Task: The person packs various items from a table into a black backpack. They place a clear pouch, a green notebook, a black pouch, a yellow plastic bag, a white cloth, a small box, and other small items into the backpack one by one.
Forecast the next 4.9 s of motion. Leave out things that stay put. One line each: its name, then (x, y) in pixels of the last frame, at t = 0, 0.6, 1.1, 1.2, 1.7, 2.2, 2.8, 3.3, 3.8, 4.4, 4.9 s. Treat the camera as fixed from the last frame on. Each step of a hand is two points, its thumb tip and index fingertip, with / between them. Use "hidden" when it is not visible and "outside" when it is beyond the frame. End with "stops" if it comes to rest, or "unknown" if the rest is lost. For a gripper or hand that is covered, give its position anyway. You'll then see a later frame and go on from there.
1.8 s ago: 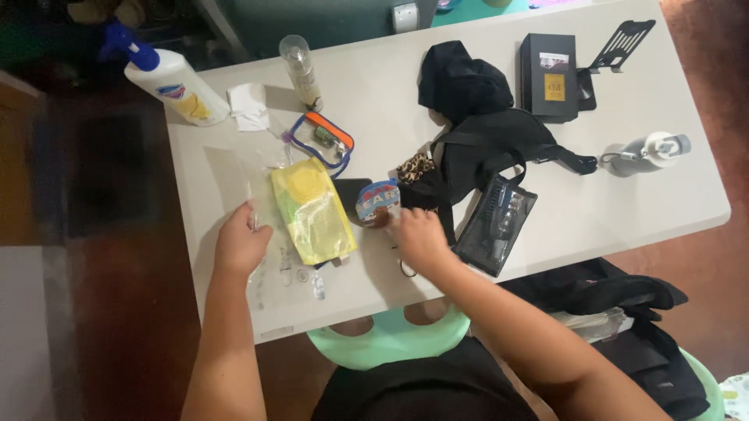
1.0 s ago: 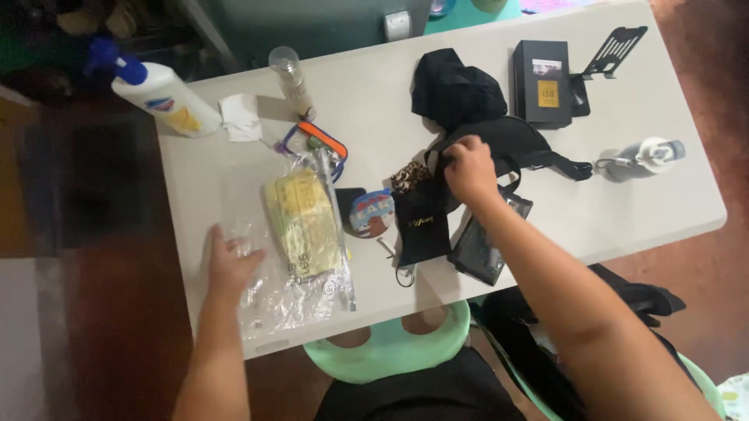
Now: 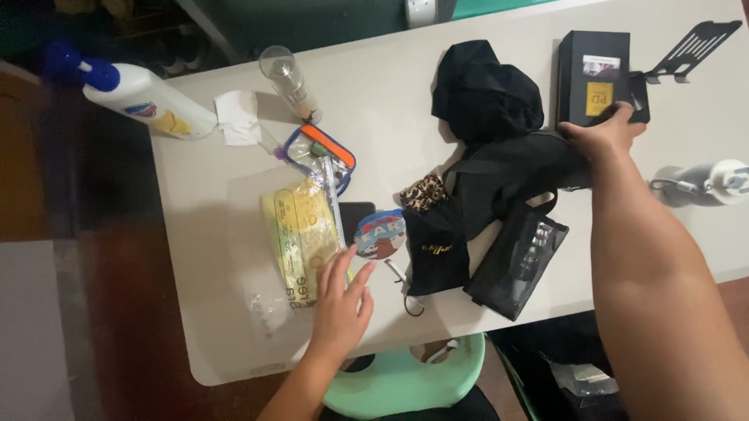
black box with yellow label: (596, 80) (650, 112) outside outside outside outside outside outside outside hidden hidden
black backpack: (568, 374) (568, 374) (568, 374) (568, 374) (571, 358) (565, 356) (564, 355) (567, 358) (573, 369) (563, 360) (581, 360)
white item in clear plastic wrap: (582, 380) (582, 380) (582, 380) (582, 380) (646, 388) (640, 376) (637, 367) (633, 363) (633, 364) (625, 358) (606, 352)
left hand: (367, 290)/(371, 262) (550, 259)/(550, 220) (688, 328)/(670, 305) (698, 358)/(675, 330) outside/(668, 397) outside/(672, 379) (612, 416)/(669, 373) (613, 409)/(674, 368) (610, 406)/(671, 366) (607, 402)/(664, 363) outside
right hand: (560, 127)/(619, 107) (590, 168)/(653, 141) outside outside outside outside outside outside outside outside/(599, 410) outside/(608, 404)

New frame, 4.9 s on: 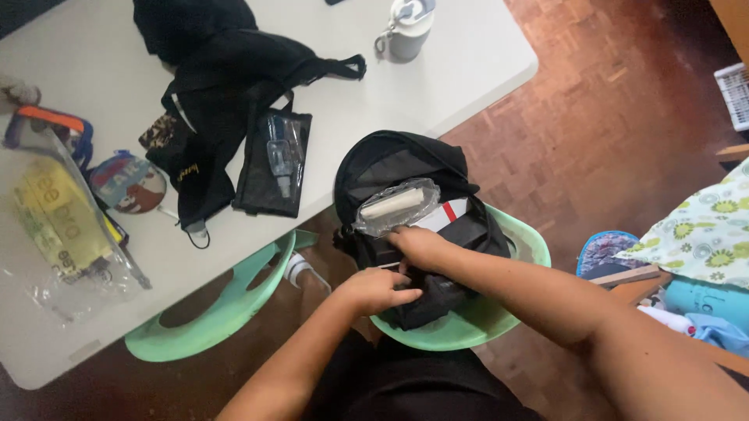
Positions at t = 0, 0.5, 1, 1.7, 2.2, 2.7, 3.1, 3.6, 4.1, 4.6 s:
black drawstring pouch with gold lettering: (199, 181) (199, 181) (199, 181) (199, 181) (199, 181) (199, 181) (199, 181) (199, 181) (212, 174) (194, 162)
black backpack: (415, 228) (407, 218) (403, 217) (420, 244) (421, 253) (416, 254) (408, 245) (356, 247) (364, 227) (364, 227)
left hand: (416, 299)/(404, 288) (406, 313)/(395, 297) (407, 321)/(399, 303) (377, 197)/(382, 172) (382, 249)/(390, 224) (393, 253)/(397, 251) (389, 259)/(389, 247) (231, 215)/(219, 192) (219, 217)/(197, 203) (188, 219)/(180, 189)
right hand: (405, 270)/(386, 241) (385, 240)/(386, 242) (373, 241)/(374, 242) (404, 226)/(382, 214) (402, 233)/(393, 224) (410, 248)/(394, 227) (432, 260)/(439, 257) (290, 220)/(302, 212) (209, 194)/(230, 172) (217, 169)/(219, 172)

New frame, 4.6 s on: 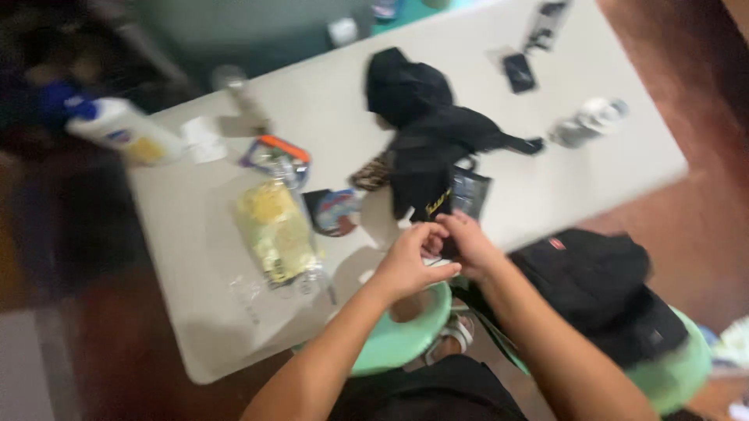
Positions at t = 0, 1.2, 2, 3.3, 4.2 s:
black drawstring pouch with gold lettering: (431, 210) (577, 296) hidden hidden hidden
black mesh zipper pouch: (467, 199) (467, 199) (467, 199) (381, 236) (396, 234)
clear printed plastic zip bag: (274, 243) (274, 243) (274, 243) (247, 245) (238, 247)
yellow translucent pouch: (277, 229) (277, 229) (277, 229) (251, 220) (242, 222)
black backpack: (591, 298) (581, 301) (562, 300) (570, 288) (570, 288)
left hand: (451, 265)/(439, 235) (583, 277)/(615, 256) (530, 268)/(526, 256) (285, 256)/(264, 237) (249, 269)/(251, 256)
right hand: (440, 218)/(436, 221) (601, 300)/(584, 280) (612, 319)/(609, 307) (381, 240)/(383, 219) (390, 237)/(394, 223)

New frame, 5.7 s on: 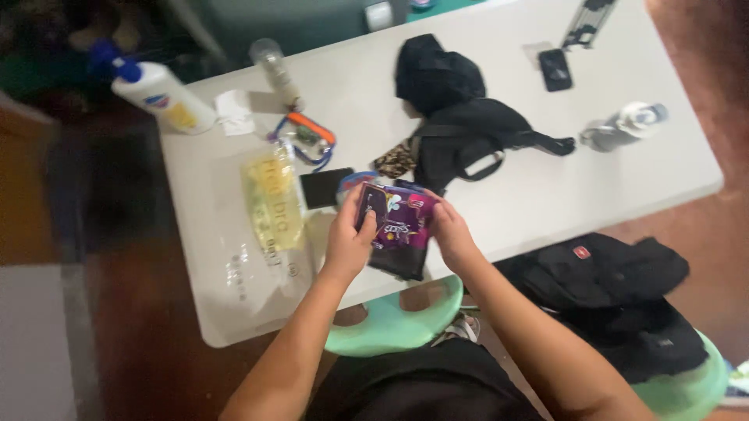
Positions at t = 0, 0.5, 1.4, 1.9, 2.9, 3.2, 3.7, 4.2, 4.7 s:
black mesh zipper pouch: (399, 254) (392, 216) (392, 216) (392, 216) (437, 211) (524, 253) (554, 295) (585, 296) (505, 247)
purple sanitary pad packet: (397, 216) (494, 218) (477, 198) stops
black backpack: (603, 298) (603, 298) (623, 328) (635, 331) (610, 325) (619, 340) (641, 361) (620, 358) (620, 358)
left hand: (372, 211)/(364, 186) (475, 201)/(459, 190) (569, 306)/(574, 296) (585, 345)/(595, 327) (441, 218)/(448, 219) (516, 244)/(523, 251) (555, 289)/(565, 275) (583, 290)/(598, 270) (498, 242)/(488, 228)
right hand: (436, 205)/(423, 193) (513, 225)/(521, 207) (650, 310)/(629, 279) (643, 325)/(628, 317) (588, 294)/(580, 269) (588, 305)/(583, 288) (602, 324)/(602, 304) (627, 296)/(634, 276) (553, 257)/(544, 249)

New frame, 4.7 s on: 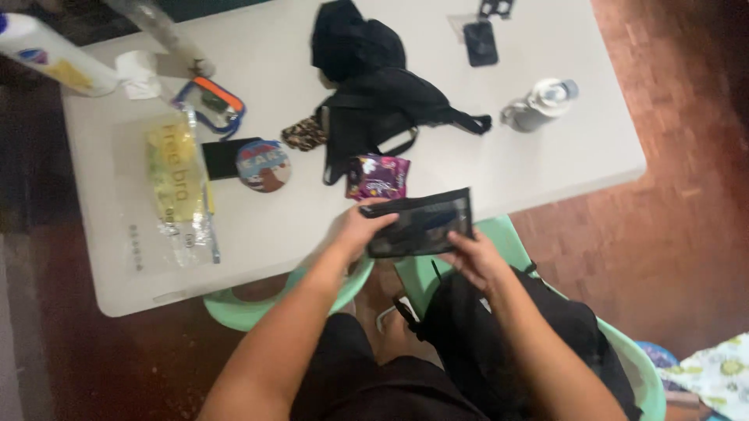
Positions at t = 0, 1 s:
black mesh zipper pouch: (419, 225) (264, 209)
left hand: (395, 217)/(391, 204) (167, 216)/(170, 208)
right hand: (451, 234)/(448, 226) (298, 208)/(301, 204)

